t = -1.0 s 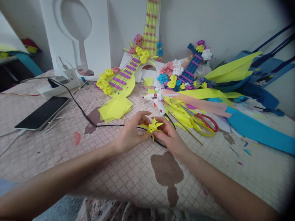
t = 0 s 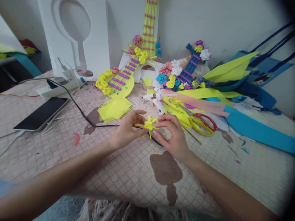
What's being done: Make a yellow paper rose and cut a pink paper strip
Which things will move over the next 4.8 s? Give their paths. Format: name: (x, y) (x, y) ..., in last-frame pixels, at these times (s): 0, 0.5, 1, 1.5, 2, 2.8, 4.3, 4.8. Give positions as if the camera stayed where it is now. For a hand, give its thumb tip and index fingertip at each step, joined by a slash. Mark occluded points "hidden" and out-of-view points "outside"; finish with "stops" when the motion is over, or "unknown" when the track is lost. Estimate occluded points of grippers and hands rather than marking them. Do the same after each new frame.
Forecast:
yellow paper flower: (149, 125) (150, 126) (150, 127) (149, 124) (146, 123) (148, 128) (138, 116) (148, 136)
thin wooden stick: (189, 132) (189, 132) (189, 132) (189, 132) hidden hidden (176, 109) (174, 114)
white hot glue gun: (155, 99) (155, 99) (155, 99) (155, 99) (155, 99) (155, 99) (155, 99) (149, 94)
left hand: (149, 130)/(147, 114) (150, 131)/(148, 115) (150, 132)/(148, 116) (148, 130)/(146, 115) (146, 128)/(144, 113) (148, 133)/(146, 118) (137, 121)/(135, 108) (147, 141)/(149, 127)
right hand: (157, 132)/(156, 128) (156, 132)/(153, 129) (155, 132)/(151, 131) (159, 129)/(155, 127) (180, 112)/(178, 112) (184, 119)/(186, 121) (170, 112)/(172, 111) (154, 101)/(155, 97)

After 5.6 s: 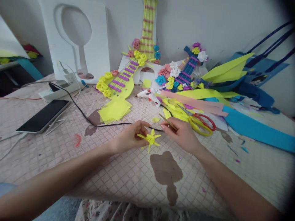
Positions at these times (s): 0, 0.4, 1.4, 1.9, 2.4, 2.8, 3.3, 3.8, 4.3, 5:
yellow paper flower: (151, 139) (152, 140) (150, 133) (149, 133) (149, 133) (150, 133) (150, 133) (150, 135) (150, 134) (152, 133)
thin wooden stick: (169, 123) (164, 126) (166, 129) (158, 135) (157, 136) (166, 125) (161, 126) (160, 128) (160, 128) (163, 127)
left hand: (150, 144)/(151, 128) (150, 144)/(150, 124) (149, 138)/(146, 119) (149, 138)/(146, 119) (150, 139)/(146, 120) (149, 138)/(145, 119) (149, 138)/(146, 119) (149, 140)/(147, 121) (150, 140)/(148, 121) (146, 133)/(147, 126)
right hand: (163, 126)/(163, 129) (158, 132)/(156, 129) (158, 134)/(158, 133) (154, 139)/(152, 137) (154, 139)/(151, 138) (160, 130)/(158, 127) (158, 132)/(156, 130) (158, 133)/(156, 133) (158, 132)/(157, 133) (160, 131)/(158, 132)

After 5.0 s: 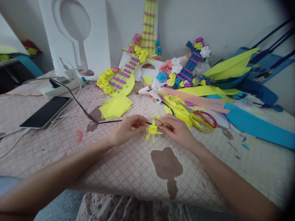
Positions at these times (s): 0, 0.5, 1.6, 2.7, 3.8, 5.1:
thin wooden stick: (164, 123) (162, 121) (153, 128) (151, 131) (150, 132) (152, 130)
left hand: (147, 129)/(148, 123) (142, 131)/(147, 126) (145, 131)/(147, 124) (147, 133)/(151, 133) (151, 135)/(153, 134) (149, 134)/(152, 131)
right hand: (161, 127)/(159, 128) (162, 126)/(160, 125) (157, 134)/(158, 136) (158, 134)/(155, 136) stops

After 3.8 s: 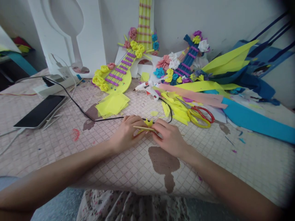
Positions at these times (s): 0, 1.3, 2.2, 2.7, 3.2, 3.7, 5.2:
left hand: (148, 131)/(150, 130) (146, 130)/(149, 128) (145, 131)/(149, 128) (145, 130)/(150, 128) (145, 129)/(148, 128) (146, 129)/(148, 129) (142, 125)/(145, 126)
right hand: (153, 132)/(152, 134) (154, 130)/(152, 132) (154, 130)/(152, 132) (154, 130)/(151, 132) (153, 131)/(152, 134) (153, 130)/(151, 131) (152, 128)/(150, 127)

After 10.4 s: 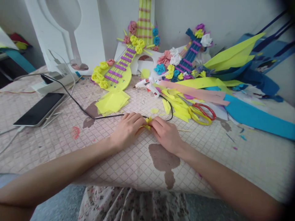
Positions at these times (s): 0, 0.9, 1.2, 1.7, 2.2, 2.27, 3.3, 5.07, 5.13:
yellow paper flower: (148, 123) (148, 123) (148, 124) (147, 125) (148, 124) (147, 123) (134, 121) (133, 117) (133, 117)
thin wooden stick: (154, 127) (153, 128) (154, 128) (154, 129) (156, 128) (158, 128) (187, 128) hidden hidden
white hot glue gun: (147, 85) (147, 85) (147, 85) (147, 85) (147, 85) (147, 85) (146, 85) (156, 96) (156, 96)
left hand: (146, 127)/(145, 127) (146, 126)/(143, 127) (145, 127)/(143, 127) (144, 126)/(143, 128) (144, 127)/(142, 127) (144, 126)/(142, 127) (128, 123)/(130, 126) (130, 120)/(129, 120) (130, 120)/(128, 120)
right hand: (152, 126)/(150, 128) (150, 128)/(150, 130) (150, 128)/(150, 130) (150, 128)/(150, 130) (160, 130)/(159, 132) (165, 131)/(163, 132) (151, 94)/(154, 89) unknown

